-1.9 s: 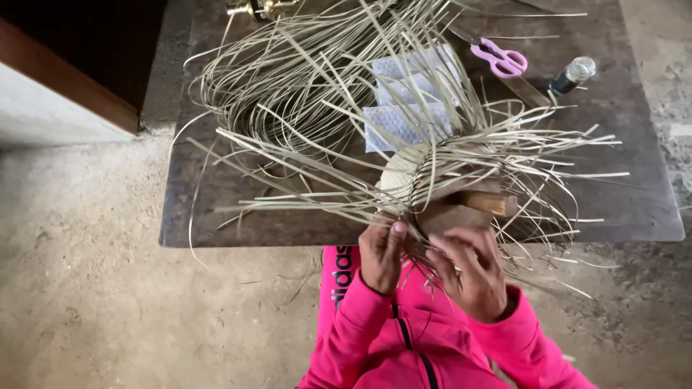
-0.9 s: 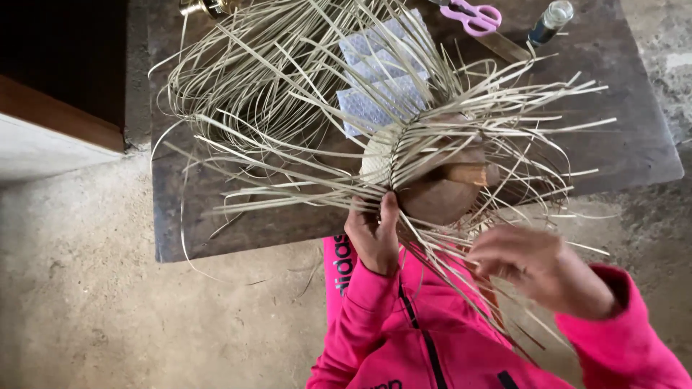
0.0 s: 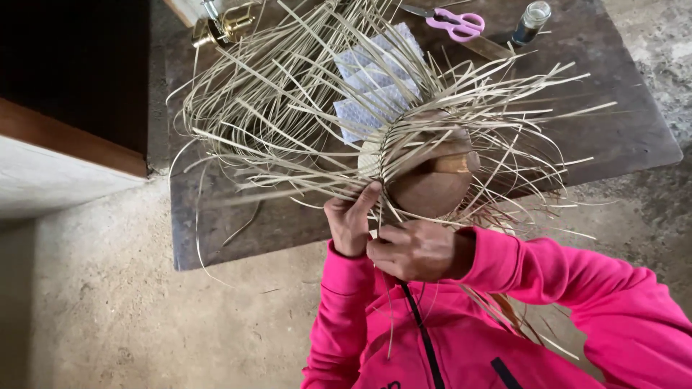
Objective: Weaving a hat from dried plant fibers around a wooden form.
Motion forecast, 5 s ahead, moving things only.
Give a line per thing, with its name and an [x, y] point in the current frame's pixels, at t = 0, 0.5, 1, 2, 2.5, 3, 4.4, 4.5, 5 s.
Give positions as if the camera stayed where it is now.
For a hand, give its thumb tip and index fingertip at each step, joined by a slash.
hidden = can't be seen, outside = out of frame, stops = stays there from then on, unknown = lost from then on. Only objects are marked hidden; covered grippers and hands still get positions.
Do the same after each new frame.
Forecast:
partly woven straw hat on wooden form: [405, 162] [407, 163] [400, 169] [386, 174] [390, 171] [393, 178] [402, 174] [402, 173] [409, 165]
left hand: [377, 185]/[377, 193] [380, 185]/[376, 207] [375, 207]/[376, 216] [371, 210]/[375, 215] [371, 209]/[376, 218] [369, 217]/[374, 227] [370, 202]/[378, 214] [367, 206]/[377, 214] [375, 201]/[379, 212]
right hand: [379, 257]/[378, 258] [380, 271]/[384, 272] [369, 271]/[373, 270] [390, 189]/[390, 196] [362, 203]/[364, 206] [355, 221]/[360, 213] [367, 202]/[371, 199] [353, 192]/[362, 188] [367, 202]/[373, 198]

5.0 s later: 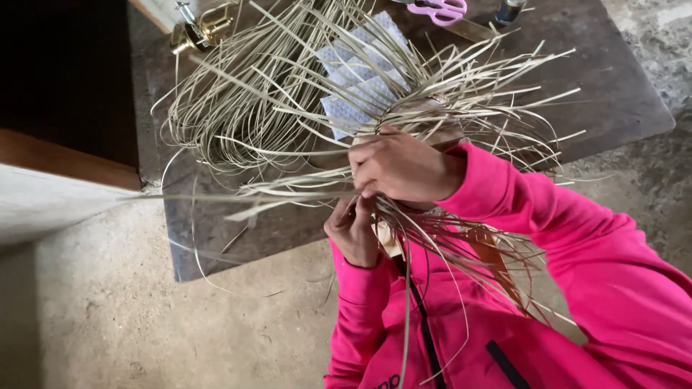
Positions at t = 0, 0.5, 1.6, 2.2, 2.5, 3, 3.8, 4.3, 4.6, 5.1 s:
partly woven straw hat on wooden form: [399, 153] [401, 153] [412, 147] [425, 147] [432, 148] [420, 145] [411, 147] [418, 146] stops
left hand: [368, 192]/[373, 203] [364, 188]/[374, 199] [370, 184]/[376, 197] [380, 178]/[378, 183] [379, 170]/[383, 185] [367, 176]/[371, 188] [367, 177]/[368, 193] [376, 183]/[377, 192] [376, 174]/[374, 189] [374, 177]/[374, 185]
right hand: [359, 194]/[366, 189] [353, 184]/[354, 180] [376, 182]/[373, 181] [360, 164]/[362, 163] [399, 189]/[396, 194] [413, 198]/[396, 179] [373, 150]/[371, 158] [330, 162]/[329, 163] [352, 146]/[351, 145] [369, 172]/[366, 170]

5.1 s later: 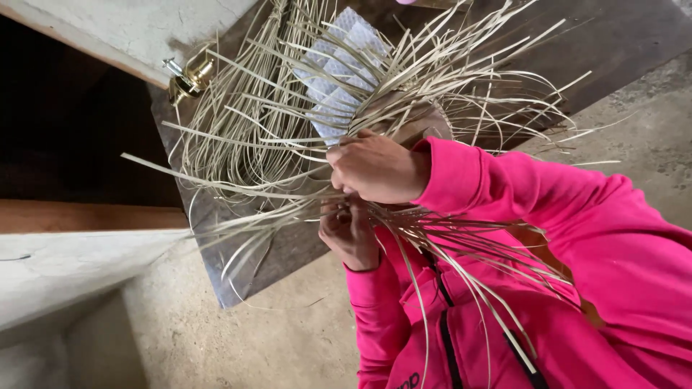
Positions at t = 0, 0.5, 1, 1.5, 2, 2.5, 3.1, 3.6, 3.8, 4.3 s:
partly woven straw hat on wooden form: [390, 149] [386, 150] [382, 151] [377, 154] [375, 156] [376, 162] [375, 160] [360, 169] stops
left hand: [351, 192]/[354, 198] [351, 189]/[363, 200] [350, 190]/[357, 201] [350, 191]/[351, 200] [348, 189]/[350, 188] [345, 185]/[351, 198] [340, 184]/[342, 207] [344, 226]/[343, 221] [345, 226]/[345, 220] [347, 220]/[345, 223]
right hand: [346, 188]/[343, 186] [386, 205]/[386, 211] [379, 190]/[371, 196] [323, 182]/[327, 178] [332, 186]/[335, 185] [346, 198]/[351, 183] [368, 278]/[373, 273] [372, 281]/[361, 281] [369, 243]/[370, 238] [374, 236]/[374, 237]

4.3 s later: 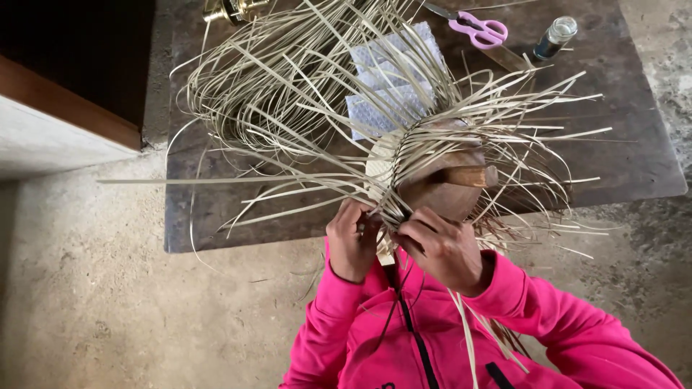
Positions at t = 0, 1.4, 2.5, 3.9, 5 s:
partly woven straw hat on wooden form: [415, 170] [416, 174] [429, 172] [431, 168] [440, 166]
left hand: [377, 211]/[375, 212] [378, 209]/[386, 220] [383, 202]/[387, 213] [389, 191]/[396, 202] [394, 194]/[394, 202]
right hand: [398, 236]/[402, 237] [369, 211]/[372, 203] [388, 204]/[385, 201] [386, 195]/[390, 195] [385, 184]/[400, 183]

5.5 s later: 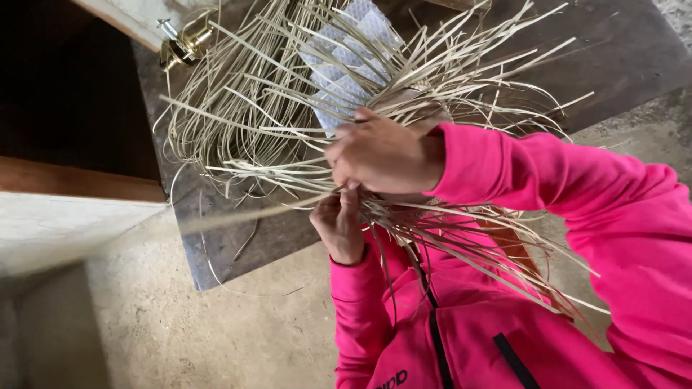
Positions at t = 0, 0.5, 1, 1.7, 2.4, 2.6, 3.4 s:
left hand: [353, 187]/[358, 201] [360, 185]/[361, 187] [361, 182]/[359, 188] [348, 179]/[349, 181] [350, 179]/[352, 185] [360, 180]/[349, 181] [348, 172]/[351, 177]
right hand: [349, 184]/[344, 186] [348, 167]/[346, 170] [347, 167]/[348, 162] [373, 190]/[375, 196] [374, 165]/[376, 161] [365, 181]/[377, 167] [344, 167]/[340, 168]

